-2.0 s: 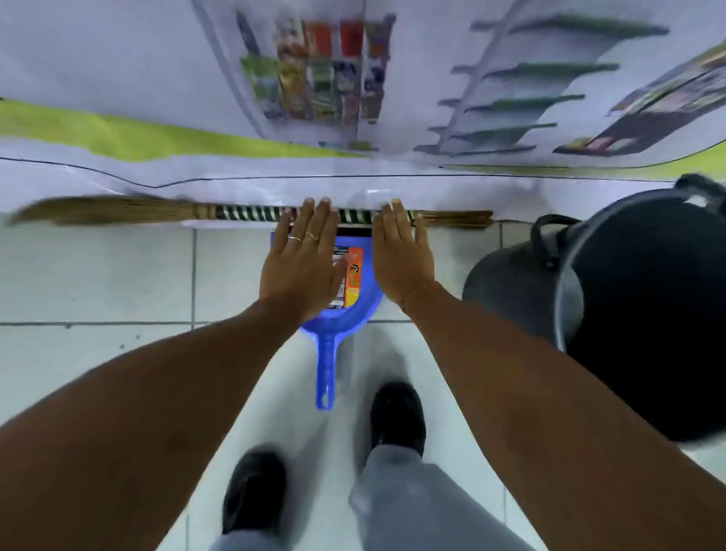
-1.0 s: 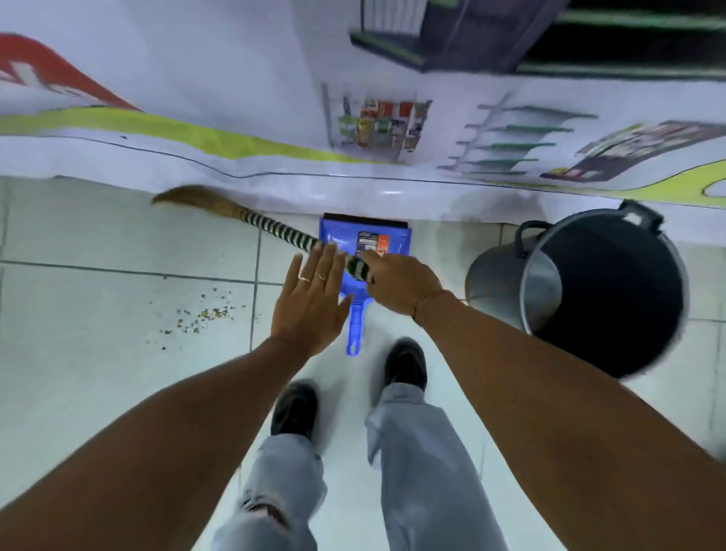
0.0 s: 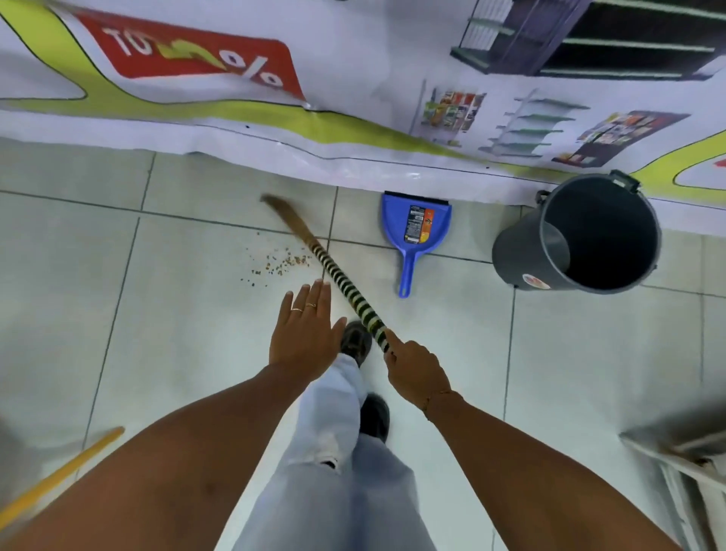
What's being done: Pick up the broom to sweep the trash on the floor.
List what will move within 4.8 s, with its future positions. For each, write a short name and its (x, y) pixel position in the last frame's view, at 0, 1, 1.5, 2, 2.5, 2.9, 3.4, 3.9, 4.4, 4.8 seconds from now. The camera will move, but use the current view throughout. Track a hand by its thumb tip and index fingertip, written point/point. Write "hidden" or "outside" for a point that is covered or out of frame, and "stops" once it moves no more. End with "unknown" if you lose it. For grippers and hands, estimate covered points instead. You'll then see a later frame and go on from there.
grass broom with striped handle: (343, 282) (294, 363) (248, 360) (226, 360) (205, 408) (182, 364) (233, 277) (218, 271) (234, 182) (239, 175)
pile of brown trash crumbs: (281, 264) (281, 264) (248, 271) (172, 306) (172, 306) (200, 267) (236, 259) stops
left hand: (341, 316)/(323, 281) (254, 363)/(237, 328) (211, 387)/(201, 361) (171, 393)/(163, 366) (158, 381)/(149, 354) (156, 377)/(147, 352) (171, 354)/(162, 329) (165, 327)/(155, 303) (188, 233)/(174, 219) (183, 222)/(169, 210)
right hand: (388, 351)/(385, 327) (296, 398)/(301, 399) (250, 391)/(260, 390) (243, 409)/(249, 391) (206, 442)/(214, 437) (194, 412)/(196, 401) (246, 305)/(258, 307) (249, 312)/(255, 293) (253, 209)/(263, 207) (272, 196)/(278, 191)

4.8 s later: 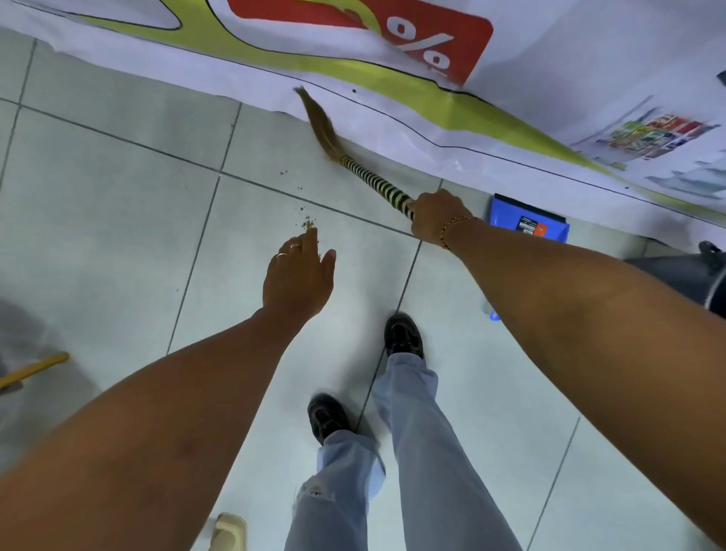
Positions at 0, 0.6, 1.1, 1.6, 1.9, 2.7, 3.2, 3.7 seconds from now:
grass broom with striped handle: (382, 186) (399, 223) (424, 260) (455, 229) (434, 265) (371, 369) (331, 439) (320, 426)
pile of brown trash crumbs: (307, 223) (307, 223) (307, 223) (307, 223) (307, 223) (307, 223) (307, 223) (291, 281)
left hand: (329, 252)/(308, 228) (355, 274)/(337, 250) (380, 279)/(363, 255) (386, 257)/(374, 229) (388, 279)/(373, 251) (316, 410)/(306, 365) (292, 425)/(282, 383) (288, 415)/(276, 373)
right hand: (419, 220)/(420, 209) (460, 242)/(444, 229) (499, 278)/(471, 265) (499, 278)/(490, 260) (478, 317)/(466, 298) (422, 443)/(413, 412) (334, 504)/(336, 486) (330, 487)/(332, 467)

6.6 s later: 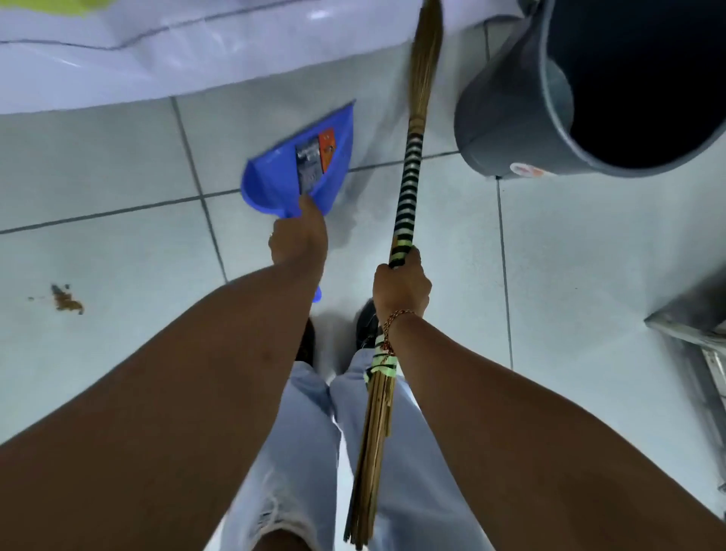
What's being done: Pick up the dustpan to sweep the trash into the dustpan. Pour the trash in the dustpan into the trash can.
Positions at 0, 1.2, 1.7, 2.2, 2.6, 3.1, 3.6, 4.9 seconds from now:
grass broom with striped handle: (406, 210) (82, 354) (170, 350) (196, 354) (194, 351) (158, 386) (120, 414) (532, 253)
blue plastic dustpan: (304, 176) outside (44, 398) (24, 381) (19, 385) (15, 403) outside outside
pile of brown trash crumbs: (66, 301) (66, 301) (66, 301) (58, 338) (53, 365) (44, 380) outside hidden
left hand: (298, 200)/(289, 233) (5, 469)/outside (62, 447)/(46, 440) (38, 430)/(7, 417) (20, 445)/outside (43, 462)/(23, 450) outside outside/(630, 57)
right hand: (390, 265)/(403, 251) (92, 389)/(124, 375) (186, 385)/(196, 363) (225, 380)/(226, 361) (225, 378)/(224, 357) (187, 416)/(192, 396) (152, 488)/(150, 421) (550, 333)/(544, 272)

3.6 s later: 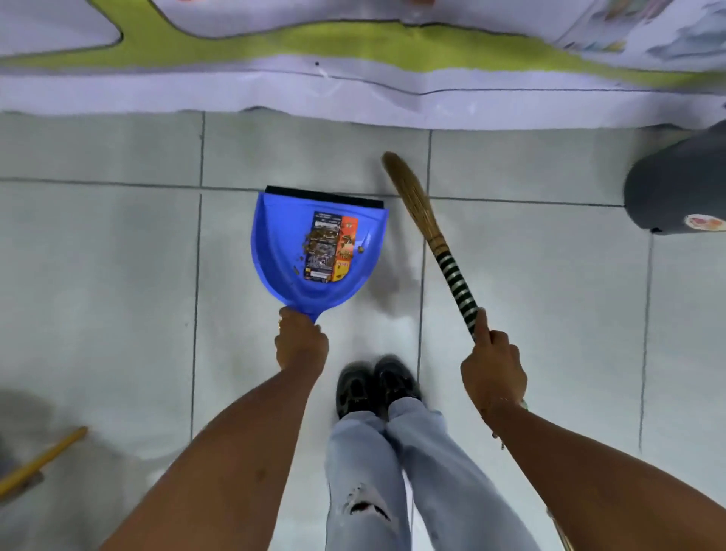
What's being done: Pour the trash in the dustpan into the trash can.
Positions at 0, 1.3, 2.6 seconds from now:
grass broom with striped handle: (463, 295) outside (497, 81)
blue plastic dustpan: (316, 252) outside (444, 157)
left hand: (314, 325)/(288, 315) outside (456, 212)/(444, 217)
right hand: (478, 349)/(484, 304) outside (542, 82)/(530, 81)

